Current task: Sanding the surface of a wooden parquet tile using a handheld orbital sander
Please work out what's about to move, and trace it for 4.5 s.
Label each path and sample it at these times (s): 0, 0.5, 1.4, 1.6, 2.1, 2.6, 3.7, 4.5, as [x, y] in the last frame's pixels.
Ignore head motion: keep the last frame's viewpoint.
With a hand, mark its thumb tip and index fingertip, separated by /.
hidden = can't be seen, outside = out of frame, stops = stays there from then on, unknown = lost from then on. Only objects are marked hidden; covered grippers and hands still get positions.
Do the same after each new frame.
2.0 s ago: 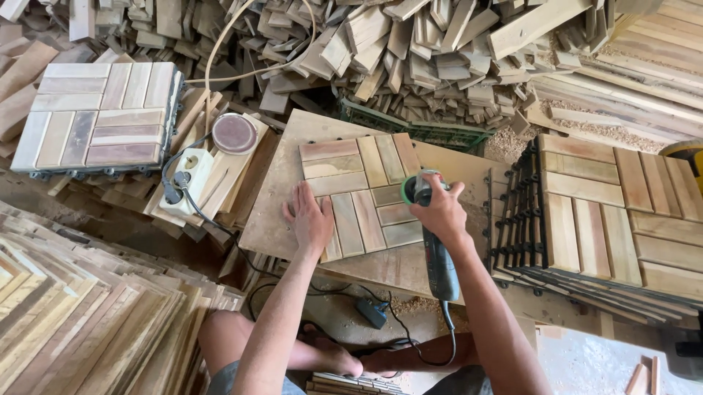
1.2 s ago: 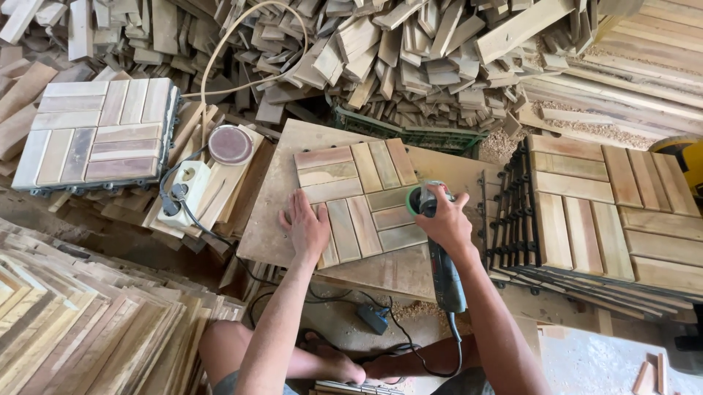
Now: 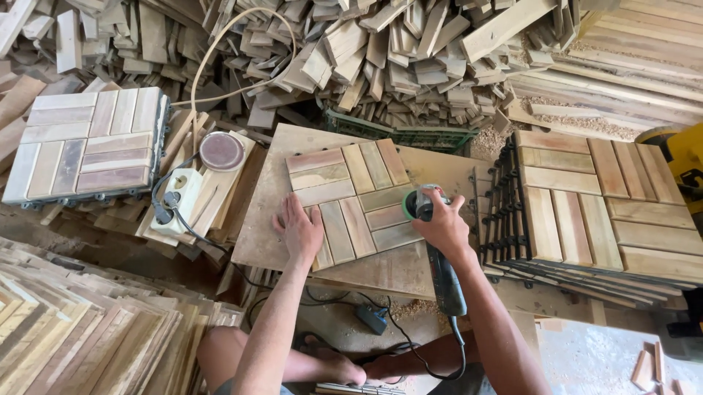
handheld power sander with green disc: [439, 250] [418, 258] [435, 262] [429, 265] [435, 262] [432, 260] [442, 264] [417, 281]
right hand: [416, 224]/[424, 194] [389, 235]/[395, 202] [409, 236]/[417, 204] [402, 240]/[410, 208] [409, 237]/[417, 205] [407, 236]/[413, 204] [416, 239]/[425, 205] [387, 260]/[390, 225]

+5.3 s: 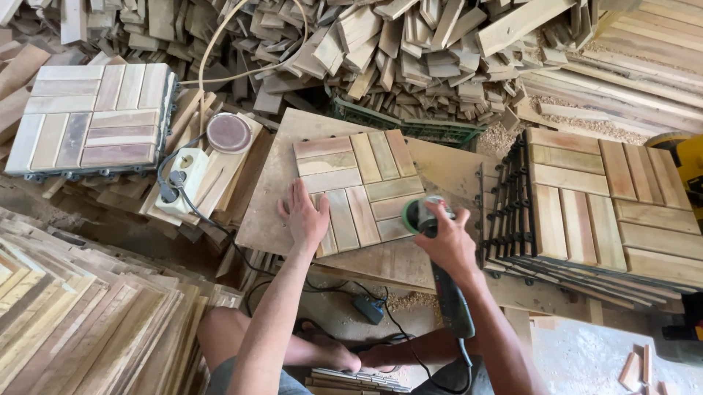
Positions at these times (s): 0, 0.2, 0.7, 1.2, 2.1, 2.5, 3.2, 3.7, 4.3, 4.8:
handheld power sander with green disc: [442, 266] [423, 271] [437, 273] [460, 262] [432, 273] [460, 268] [424, 268] [443, 263] [420, 251] [431, 242]
right hand: [420, 240]/[429, 209] [399, 248]/[402, 215] [412, 250]/[415, 216] [437, 235]/[448, 203] [406, 249]/[409, 216] [436, 241]/[443, 209] [402, 244]/[404, 212] [420, 238]/[425, 207] [398, 227]/[403, 194] [408, 219]/[412, 188]

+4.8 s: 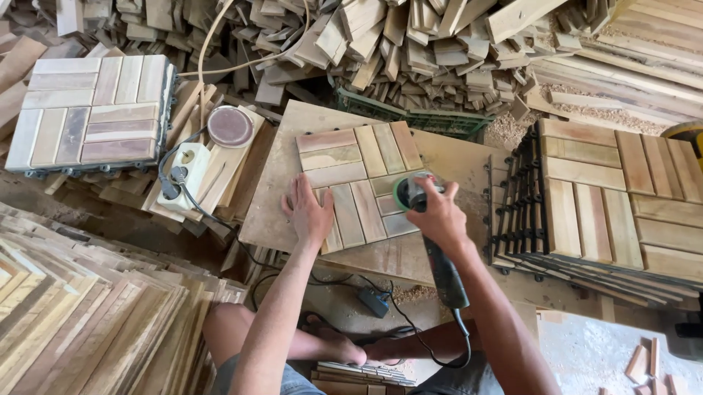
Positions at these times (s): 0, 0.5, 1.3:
handheld power sander with green disc: [436, 239] [448, 225] [436, 230]
right hand: [413, 216]/[418, 184] [428, 199]/[438, 167] [411, 205]/[417, 173]

